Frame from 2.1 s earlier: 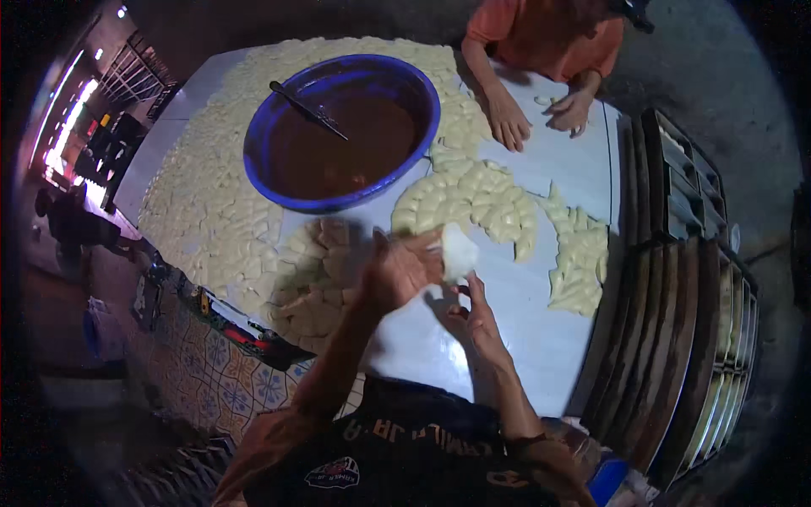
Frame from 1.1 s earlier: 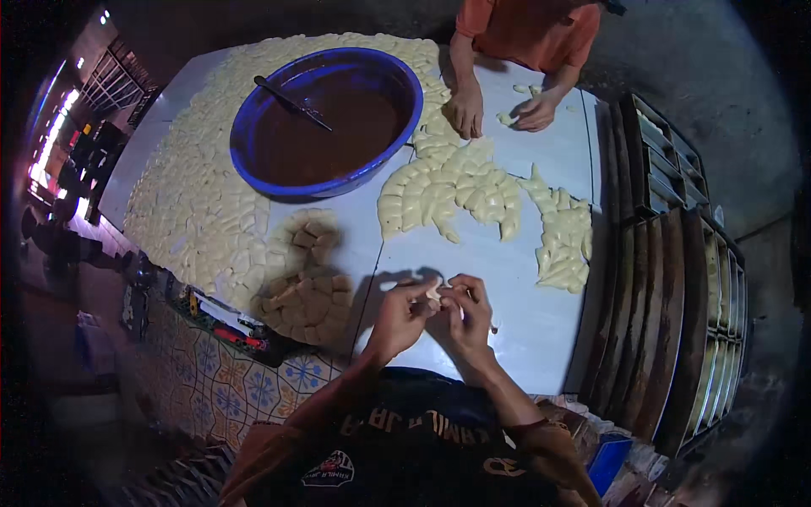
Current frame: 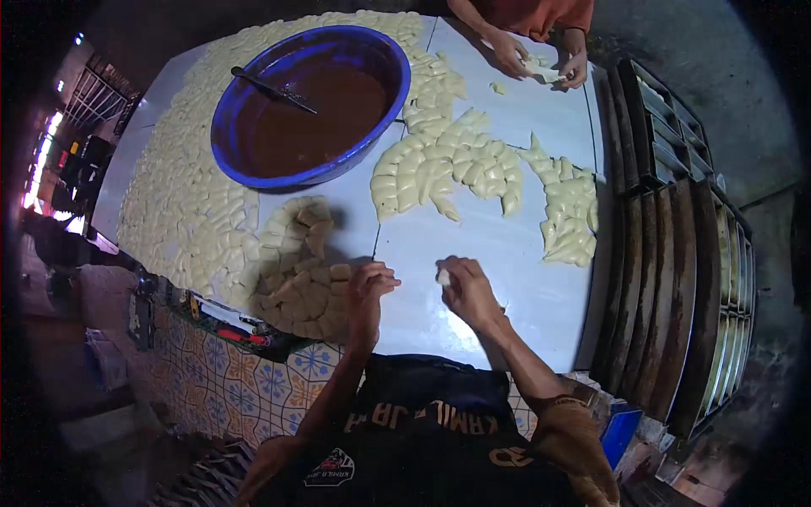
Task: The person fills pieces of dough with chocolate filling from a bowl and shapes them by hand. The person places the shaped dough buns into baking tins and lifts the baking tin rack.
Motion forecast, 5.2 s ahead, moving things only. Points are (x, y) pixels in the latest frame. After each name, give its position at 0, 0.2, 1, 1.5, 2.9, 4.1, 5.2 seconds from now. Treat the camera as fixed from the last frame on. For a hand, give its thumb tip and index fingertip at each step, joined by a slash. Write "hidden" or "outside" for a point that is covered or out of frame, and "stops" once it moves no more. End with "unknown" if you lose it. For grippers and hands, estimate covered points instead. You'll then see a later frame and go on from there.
small dough bun: (444, 275) (427, 306) hidden hidden (434, 310) stops
small dough bun: hidden hidden (455, 324) (432, 290) (391, 204) (460, 305) (460, 309)
left hand: (383, 277)/(386, 268) (380, 280)/(383, 271) (425, 298)/(433, 261) (412, 276)/(426, 251) (338, 163)/(384, 175) (457, 310)/(459, 301) (401, 274)/(400, 265)
right hand: (446, 289)/(441, 264) (426, 315)/(419, 281) (465, 320)/(458, 302) (433, 303)/(429, 279) (447, 248)/(442, 228) (471, 303)/(467, 293) (440, 194)/(448, 169)

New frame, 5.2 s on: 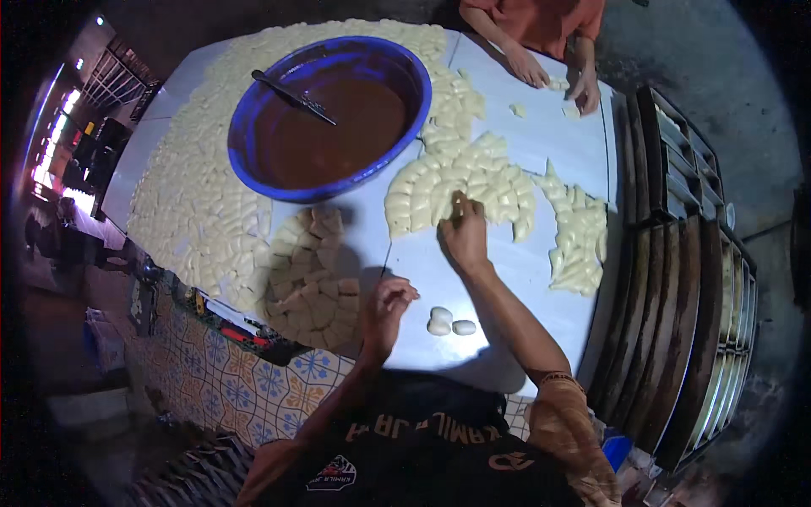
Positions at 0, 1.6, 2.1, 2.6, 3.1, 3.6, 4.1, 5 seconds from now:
soft dough piece: hidden hidden (445, 228) (436, 244) (500, 305) (455, 309) (422, 310) (436, 325)
left hand: (408, 295)/(408, 287) (445, 229)/(438, 195) (448, 240)/(439, 206) (434, 260)/(432, 241) (469, 289)/(480, 273) (424, 280)/(443, 296) (413, 299)/(405, 254) (427, 322)/(426, 308)
right hand: (451, 217)/(461, 192) (455, 206)/(455, 180) (553, 319)/(551, 313) (455, 249)/(444, 237) (527, 314)/(524, 305) (484, 321)/(490, 303) (536, 342)/(550, 321) (438, 332)/(433, 314)

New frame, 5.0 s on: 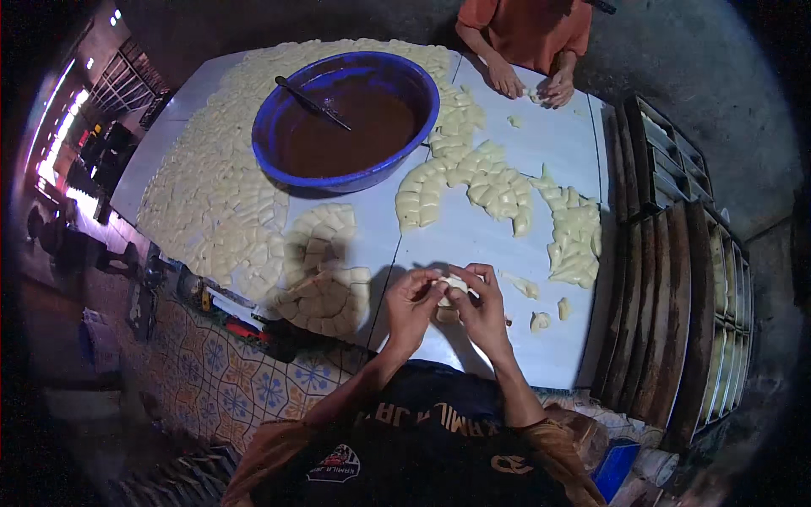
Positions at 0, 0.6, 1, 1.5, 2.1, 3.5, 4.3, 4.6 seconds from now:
soft dough piece: (452, 283) (504, 300) (529, 293) (451, 171) (391, 137) (482, 288) hidden hidden
small dough piece: (540, 322) (540, 322) (540, 322) (540, 322) (540, 322) (540, 322) (519, 306) (474, 289)
left hand: (443, 282)/(443, 270) (483, 288)/(497, 280) (521, 312)/(539, 298) (422, 144)/(446, 163) (385, 111)/(389, 142) (454, 304)/(446, 264) (473, 292)/(478, 281) (480, 288)/(484, 282)
right hand: (455, 284)/(450, 270) (491, 303)/(491, 272) (579, 343)/(585, 328) (561, 308)/(566, 293) (495, 267)/(500, 243) (476, 303)/(473, 278) (522, 309)/(524, 294) (498, 283)/(488, 269)

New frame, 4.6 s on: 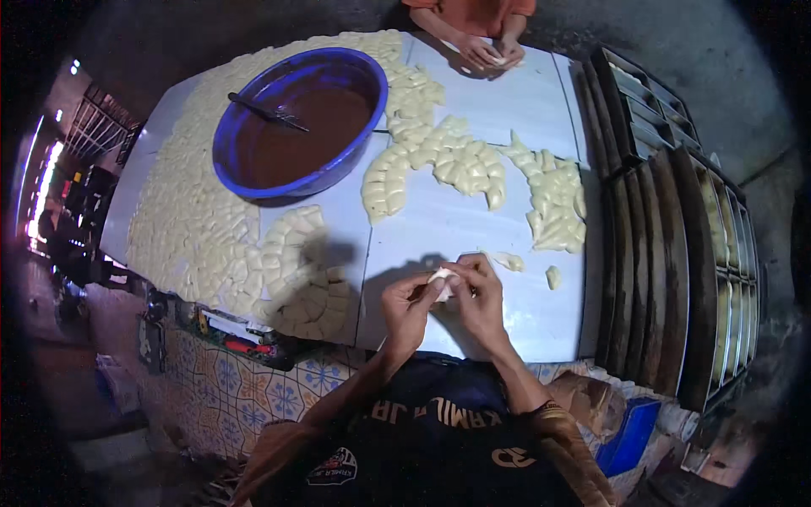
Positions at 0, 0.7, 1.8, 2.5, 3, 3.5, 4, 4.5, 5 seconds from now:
small dough piece: (442, 283) hidden (460, 280) (491, 285) stops
tapered dough piece: (508, 261) (508, 261) (508, 261) (510, 248) (437, 269) (426, 195) (348, 153) (424, 256) (460, 286)
left hand: (442, 283)/(446, 275) (316, 103)/(321, 125) (456, 271)/(454, 273) (428, 258)/(429, 245) (433, 269)/(434, 255) (323, 175)/(409, 169) (324, 115)/(354, 145) (420, 263)/(419, 239) (459, 286)/(454, 277)
right hand: (456, 276)/(446, 263) (450, 252)/(452, 205) (461, 278)/(459, 266) (510, 257)/(518, 237) (440, 263)/(433, 248) (448, 255)/(438, 214) (452, 223)/(451, 205) (435, 265)/(430, 249) (467, 287)/(465, 264)

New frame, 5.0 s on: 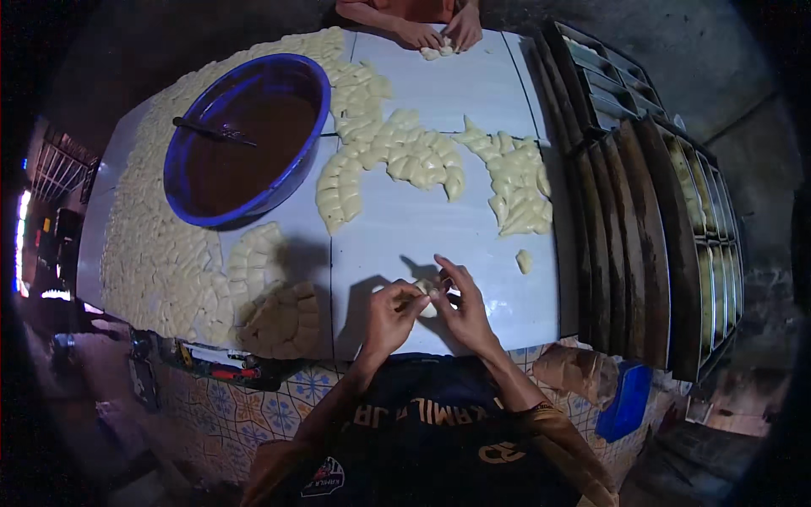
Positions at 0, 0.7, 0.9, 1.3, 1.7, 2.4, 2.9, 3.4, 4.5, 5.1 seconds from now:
tapered dough piece: (427, 294) (457, 273) stops
small dough piece: (523, 261) (524, 252) (483, 279) (402, 295) (291, 151) (337, 228) (369, 276) (406, 295) (482, 280) (482, 280)
left hand: (425, 296)/(419, 286) (377, 283)/(373, 268) (414, 298)/(416, 279) (397, 293)/(396, 280) (260, 140)/(293, 139) (298, 164)/(282, 192) (286, 251)/(354, 256) (395, 296)/(395, 286) (324, 283)/(319, 277) (372, 283)/(372, 265)
right hand: (434, 295)/(429, 271) (522, 269)/(512, 251) (481, 283)/(481, 265) (404, 262)/(394, 257) (412, 254)/(403, 203) (400, 241)/(399, 215) (384, 271)/(367, 271) (408, 294)/(405, 280) (384, 246)/(381, 225) (379, 279)/(378, 262)

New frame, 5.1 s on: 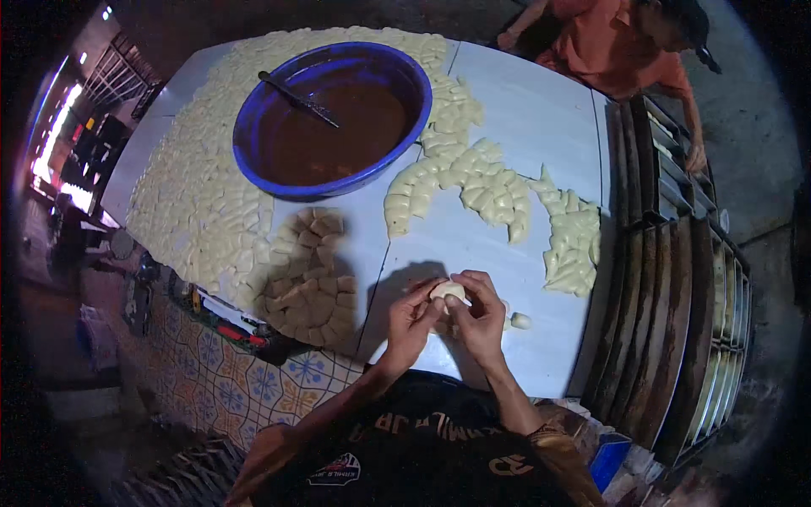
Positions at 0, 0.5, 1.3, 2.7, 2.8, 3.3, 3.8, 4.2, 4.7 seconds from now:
soft dough piece: (449, 293) (480, 262) (441, 240) (521, 309) (523, 311) hidden hidden hidden hidden
bunch of dough buns: hidden hidden hidden (509, 313) (510, 317) (533, 331) (746, 408) hidden hidden
bunch of dough buns: hidden hidden hidden (460, 323) (460, 326) (477, 331) (494, 336) (624, 402) (757, 369)
left hand: (437, 297)/(440, 279) (389, 243)/(453, 237) (422, 205)/(441, 213) (458, 332)/(457, 302) (462, 342)/(463, 303) (492, 331)/(495, 311) (511, 311)/(507, 320) (641, 394)/(631, 370) (773, 347)/(773, 340)
right hand: (448, 296)/(450, 280) (477, 289)/(451, 237) (461, 249)/(452, 242) (531, 313)/(528, 295) (522, 322)/(526, 298) (554, 315)/(532, 311) (754, 409)/(757, 377) (765, 271)/(753, 272) unknown

